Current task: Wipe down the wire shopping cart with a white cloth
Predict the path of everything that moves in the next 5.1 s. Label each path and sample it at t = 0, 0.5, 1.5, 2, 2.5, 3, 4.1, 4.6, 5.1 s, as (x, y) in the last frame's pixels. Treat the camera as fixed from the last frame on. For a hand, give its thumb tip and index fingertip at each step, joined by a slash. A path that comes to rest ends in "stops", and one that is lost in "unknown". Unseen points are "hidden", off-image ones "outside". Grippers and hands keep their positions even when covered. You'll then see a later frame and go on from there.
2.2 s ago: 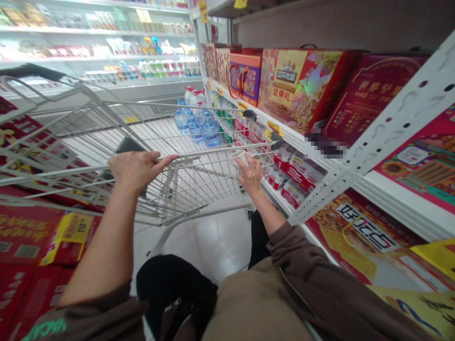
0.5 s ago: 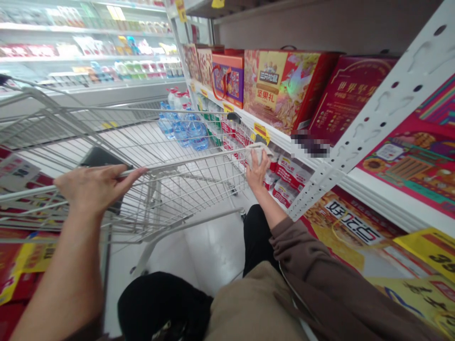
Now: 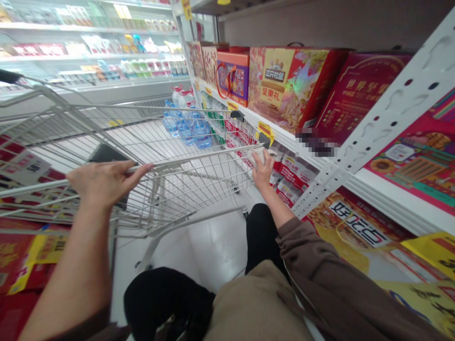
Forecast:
white cloth: (259, 156) (256, 163) (246, 151) (245, 152) (240, 148) (240, 163) (231, 147) (219, 145) (165, 156)
left hand: (149, 165)/(129, 181) (149, 164)/(129, 183) (147, 165)/(131, 180) (146, 165)/(127, 178) (147, 163)/(127, 175) (148, 162)/(129, 172) (150, 165)/(132, 176) (145, 170)/(141, 170) (127, 171)/(129, 178)
right hand: (257, 166)/(253, 154) (252, 170)/(248, 160) (244, 166)/(241, 152) (242, 165)/(240, 149) (240, 163)/(237, 149) (239, 174)/(235, 163) (231, 159)/(225, 140) (220, 159)/(213, 141) (167, 172)/(154, 153)

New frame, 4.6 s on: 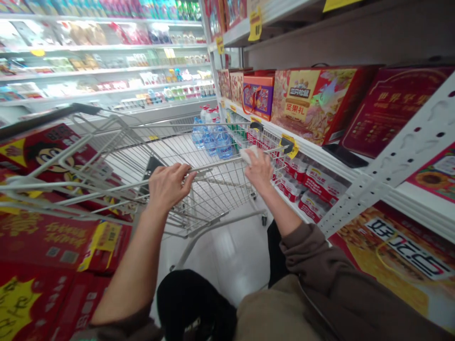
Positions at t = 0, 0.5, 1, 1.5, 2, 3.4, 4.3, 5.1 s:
white cloth: (250, 154) (208, 163) (204, 168) (189, 167) (215, 165) (225, 173) (224, 177) (212, 180)
left hand: (195, 174)/(189, 174) (183, 174)/(182, 180) (183, 179)/(189, 178) (107, 180)/(115, 192) (119, 184)/(121, 191) (167, 180)/(179, 175) (162, 188)/(172, 183) (183, 178)/(191, 175)
right hand: (251, 167)/(246, 151) (209, 177)/(200, 160) (208, 176)/(201, 165) (184, 181)/(180, 170) (210, 181)/(207, 160) (219, 183)/(212, 172) (222, 185)/(216, 175) (218, 187)/(207, 179)

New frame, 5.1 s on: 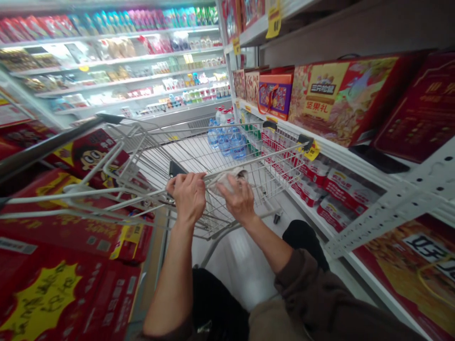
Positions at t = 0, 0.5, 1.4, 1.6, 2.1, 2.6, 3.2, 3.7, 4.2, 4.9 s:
white cloth: (228, 182) (237, 177) (278, 169) (265, 169) (267, 171) (300, 164) (270, 172) (266, 176) (270, 179) (226, 188)
left hand: (201, 180)/(208, 177) (212, 172)/(218, 172) (209, 172)/(216, 173) (232, 168)/(233, 160) (245, 166)/(244, 164) (263, 174)/(262, 163) (261, 183)/(260, 172) (235, 186)/(232, 176) (218, 198)/(211, 186) (196, 203)/(192, 193)
right hand: (233, 189)/(223, 180) (242, 184)/(233, 175) (274, 175)/(271, 164) (267, 177)/(258, 169) (271, 178)/(265, 167) (294, 170)/(298, 158) (272, 179)/(270, 169) (270, 181)/(265, 172) (267, 182)/(265, 172) (230, 194)/(225, 182)

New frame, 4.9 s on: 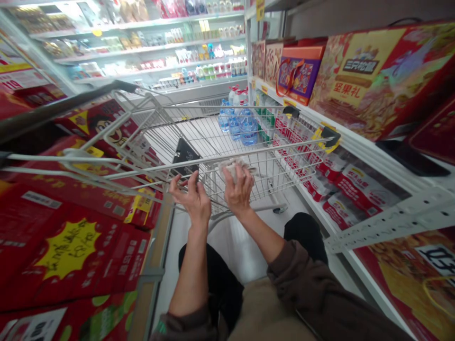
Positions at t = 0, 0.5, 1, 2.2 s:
white cloth: (232, 171) (215, 181) (186, 186) (181, 194)
left hand: (200, 183)/(197, 172) (170, 200)/(134, 203) (164, 208)/(133, 204) (134, 230)/(139, 209)
right hand: (235, 178)/(231, 165) (218, 186)/(210, 176) (174, 198)/(167, 186) (171, 207)/(159, 198)

